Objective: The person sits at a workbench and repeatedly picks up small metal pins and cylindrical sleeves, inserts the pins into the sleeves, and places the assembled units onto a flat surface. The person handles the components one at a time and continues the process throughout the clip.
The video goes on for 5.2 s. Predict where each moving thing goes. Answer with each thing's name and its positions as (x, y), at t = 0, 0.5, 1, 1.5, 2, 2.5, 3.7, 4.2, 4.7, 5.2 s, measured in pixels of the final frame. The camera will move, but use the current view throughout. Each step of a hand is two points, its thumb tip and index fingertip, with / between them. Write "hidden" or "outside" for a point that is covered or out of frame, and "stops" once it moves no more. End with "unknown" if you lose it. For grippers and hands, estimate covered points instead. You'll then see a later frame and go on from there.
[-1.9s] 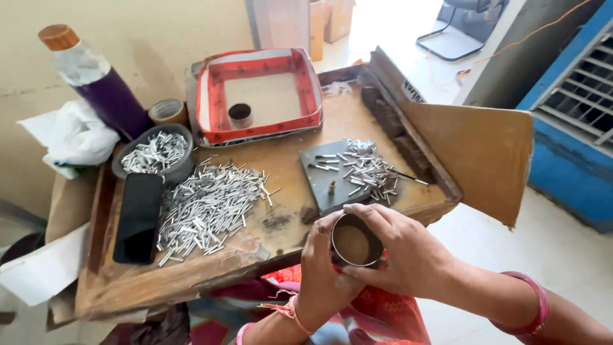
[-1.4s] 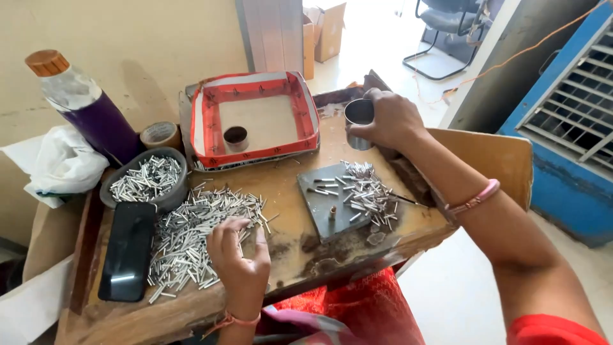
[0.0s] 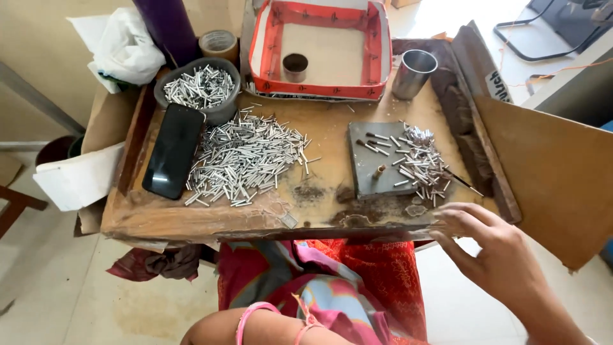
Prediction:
small silver sleeve: hidden hidden hidden hidden hidden hidden hidden (376, 230) (375, 238) (374, 246)
left hand: outside (393, 320)/(393, 308) (341, 194)/(339, 185) (342, 171)/(345, 168) (352, 186)/(348, 182) (384, 220)/(381, 219) (326, 216)/(329, 208) (371, 236)/(374, 229) (371, 253)/(379, 247) (371, 252)/(371, 246)
right hand: (437, 236)/(437, 214) (393, 182)/(392, 176) (384, 181)/(389, 161) (369, 174)/(374, 165) (383, 171)/(386, 168) (396, 214)/(392, 214) (384, 215)/(388, 211) (384, 229)/(377, 228) (388, 247)/(379, 239) (394, 254)/(394, 250)

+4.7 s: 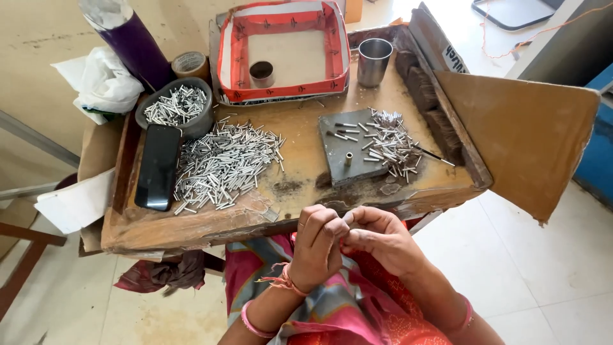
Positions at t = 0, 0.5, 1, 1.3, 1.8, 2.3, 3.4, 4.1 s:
small silver sleeve: (343, 218) (344, 225) (350, 230) (350, 230) (349, 231) (351, 230) (358, 235) (360, 237)
left hand: (340, 231)/(343, 224) (343, 232)/(340, 226) (349, 235)/(341, 231) (349, 235)/(340, 232) (348, 236)/(340, 233) (346, 235)/(340, 232) (355, 238)/(348, 238) (357, 239)/(351, 239)
right hand: (360, 226)/(352, 220) (367, 232)/(365, 227) (365, 233)/(363, 230) (366, 233)/(364, 231) (361, 234)/(360, 230) (356, 240)/(355, 216) (365, 237)/(368, 230) (364, 239)/(367, 234)

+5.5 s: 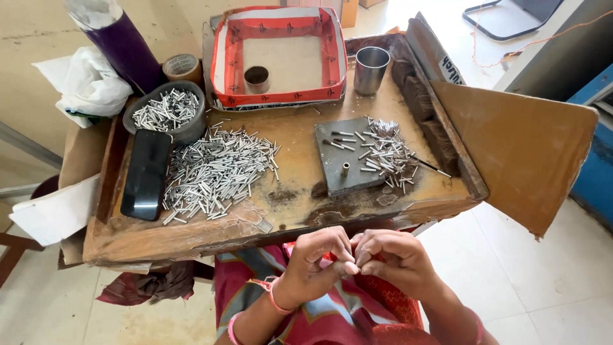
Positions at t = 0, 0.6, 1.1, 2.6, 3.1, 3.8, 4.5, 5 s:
tuft of brown bristles: hidden hidden hidden hidden (340, 210) (359, 219) (373, 190) hidden
left hand: (356, 264)/(342, 259) (320, 192)/(317, 181) (311, 168)/(319, 166) (320, 183)/(316, 176) (330, 200)/(340, 190) (352, 218)/(350, 215) (348, 173)/(341, 165) (347, 174)/(339, 170)
right hand: (362, 266)/(365, 262) (373, 166)/(373, 156) (340, 172)/(336, 160) (333, 228)/(332, 217) (347, 217)/(346, 210) (357, 229)/(360, 212) (367, 189)/(363, 186) (353, 162)/(349, 157)

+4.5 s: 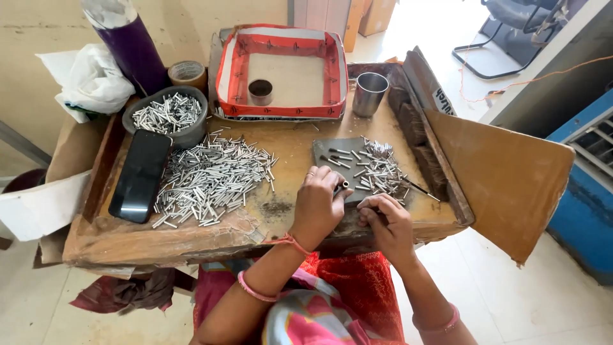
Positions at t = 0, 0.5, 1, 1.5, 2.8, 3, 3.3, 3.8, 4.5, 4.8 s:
tuft of brown bristles: (371, 209) hidden hidden hidden (344, 245) (347, 247) (346, 256) (342, 257) hidden hidden
left hand: (348, 191)/(341, 183) (347, 192)/(340, 188) (344, 195)/(339, 188) (344, 193)/(338, 187) (332, 244)/(327, 244) (342, 253)/(338, 253) (337, 255)/(336, 252) (267, 193)/(272, 187) (353, 244)/(355, 237) (351, 259)/(357, 240)
right hand: (365, 207)/(362, 205) (354, 180)/(350, 176) (350, 196)/(346, 173) (351, 189)/(344, 172) (350, 266)/(348, 257) (350, 260)/(351, 244) (350, 261)/(350, 253) (347, 260)/(348, 254) (371, 238)/(365, 236) (369, 248)/(363, 244)

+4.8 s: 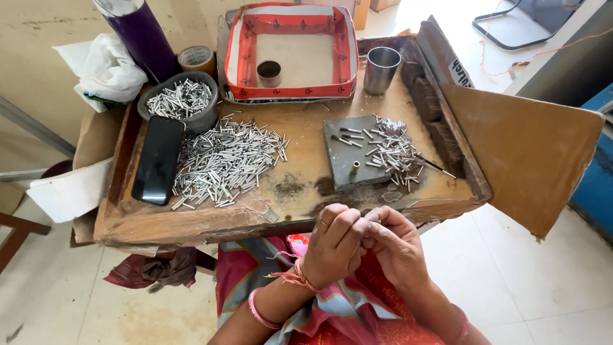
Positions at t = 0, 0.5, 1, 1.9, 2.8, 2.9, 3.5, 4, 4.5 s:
small silver sleeve: hidden (363, 218) (373, 228) (375, 232) (376, 237) (377, 239) (378, 241) stops
left hand: (360, 237)/(366, 218) (362, 229)/(363, 225) (370, 233)/(363, 230) (370, 236)/(366, 233) (370, 235)/(365, 240) (371, 237)/(365, 241) (374, 243)/(365, 242) (374, 242)/(365, 247) (375, 245)/(364, 247)
right hand: (379, 226)/(373, 222) (387, 233)/(383, 228) (389, 233)/(386, 227) (378, 239)/(379, 220) (383, 241)/(386, 230) (383, 241)/(384, 232) (384, 243)/(386, 237) (383, 247)/(387, 236) (381, 247)/(384, 241)

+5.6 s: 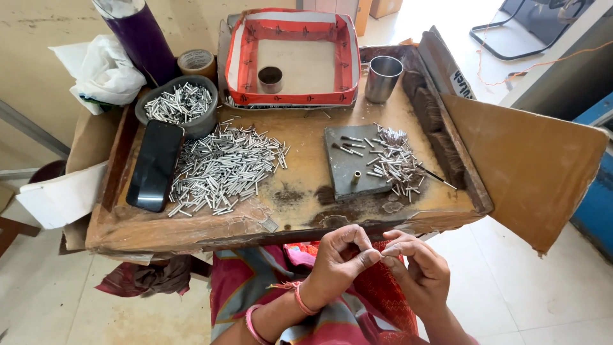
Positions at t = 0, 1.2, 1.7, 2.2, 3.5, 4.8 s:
small silver sleeve: (381, 256) (373, 247) (373, 241) (375, 244) (382, 251) (384, 243)
left hand: (378, 255)/(366, 257) (370, 245)/(360, 249) (373, 244)/(362, 247) (372, 241)/(361, 250) (379, 251)/(365, 256) (378, 246)/(366, 249)
right hand: (385, 258)/(389, 254) (384, 252)/(378, 247) (380, 247)/(380, 242) (381, 250)/(384, 245) (384, 260)/(387, 255) (383, 254)/(385, 250)

